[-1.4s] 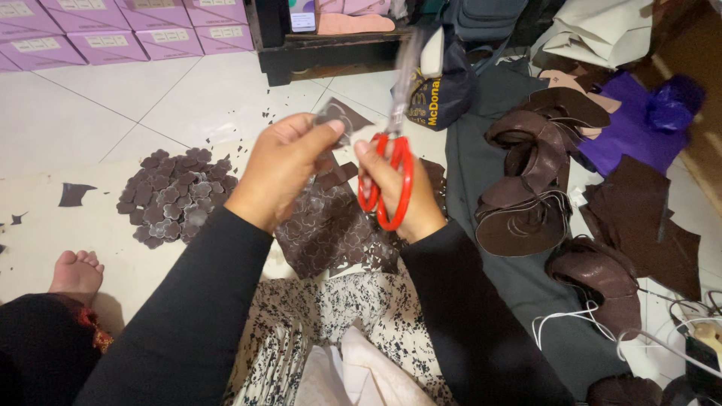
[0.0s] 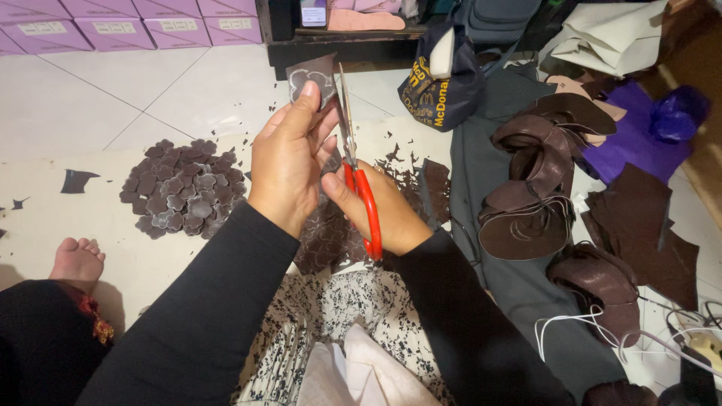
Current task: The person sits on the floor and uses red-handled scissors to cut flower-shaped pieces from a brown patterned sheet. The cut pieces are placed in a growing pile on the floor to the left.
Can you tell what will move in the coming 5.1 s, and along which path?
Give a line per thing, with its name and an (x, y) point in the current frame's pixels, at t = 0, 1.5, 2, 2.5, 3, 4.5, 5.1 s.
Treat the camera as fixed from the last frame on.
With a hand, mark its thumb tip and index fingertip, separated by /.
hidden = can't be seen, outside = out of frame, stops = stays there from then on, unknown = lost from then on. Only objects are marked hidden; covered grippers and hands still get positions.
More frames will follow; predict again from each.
red-handled scissors: (351, 161) (354, 155) (362, 155) (367, 152) (362, 156) stops
small brown piece with one flower outline: (312, 82) (317, 83) (325, 90) (329, 87) (326, 89) (321, 89) (313, 87)
left hand: (307, 91)/(321, 98) (315, 89)/(325, 101) (324, 97)/(326, 108) (270, 74)/(328, 95) (323, 96)/(331, 110) (327, 95)/(333, 106) (319, 90)/(324, 101)
right hand: (327, 177)/(340, 194) (347, 161)/(343, 193) (351, 162)/(354, 193) (357, 157)/(357, 189) (351, 162)/(358, 195) (350, 164)/(353, 196) (351, 166)/(361, 198)

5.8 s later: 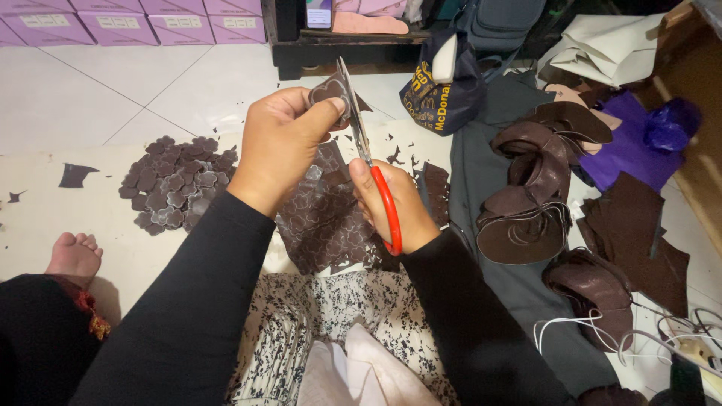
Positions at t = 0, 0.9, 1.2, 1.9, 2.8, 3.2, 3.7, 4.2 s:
red-handled scissors: (367, 157) (367, 161) (366, 159) (364, 159) (365, 158) (364, 156) (365, 156) (419, 141)
small brown piece with one flower outline: (329, 100) (326, 108) (323, 106) (326, 111) (326, 113) (332, 117) (325, 114) (268, 125)
left hand: (337, 102)/(337, 119) (337, 111)/(337, 119) (332, 111)/(334, 116) (336, 107)/(334, 115) (335, 111)/(336, 118) (337, 111)/(343, 124) (333, 107)/(336, 118) (273, 118)/(273, 115)
right hand: (356, 164)/(362, 196) (358, 167)/(365, 201) (361, 164)/(368, 202) (357, 166)/(364, 199) (359, 166)/(364, 200) (365, 163)/(354, 195) (364, 158)/(361, 197) (414, 132)/(394, 166)

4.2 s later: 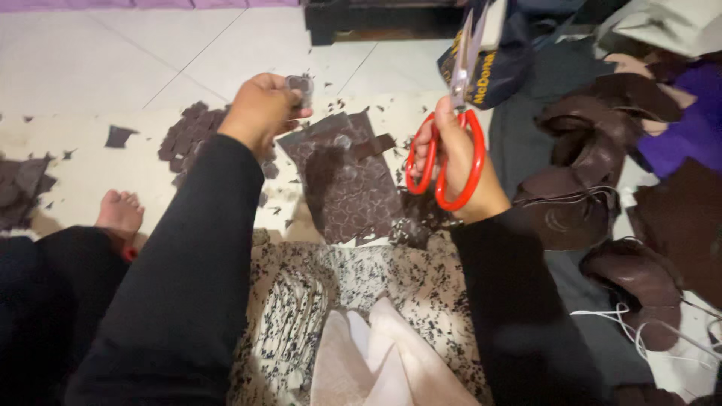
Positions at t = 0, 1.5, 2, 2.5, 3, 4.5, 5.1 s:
red-handled scissors: (457, 111) (436, 169) (432, 167) (425, 172) (441, 131) (416, 123) (414, 119)
brown rectangular piece with flower outlines: hidden (367, 217) (365, 208) (335, 184) (378, 113) (384, 58) (382, 60)
left hand: (304, 83)/(303, 80) (389, 215)/(357, 206) (376, 219)/(354, 205) (347, 181)/(335, 174) (384, 102)/(377, 108) (388, 55)/(391, 69) (387, 58)/(390, 71)
right hand: (451, 99)/(427, 138) (422, 188)/(441, 190) (416, 185)/(443, 197) (412, 189)/(438, 198) (427, 140)/(429, 152) (409, 131)/(392, 150) (406, 122)/(397, 158)

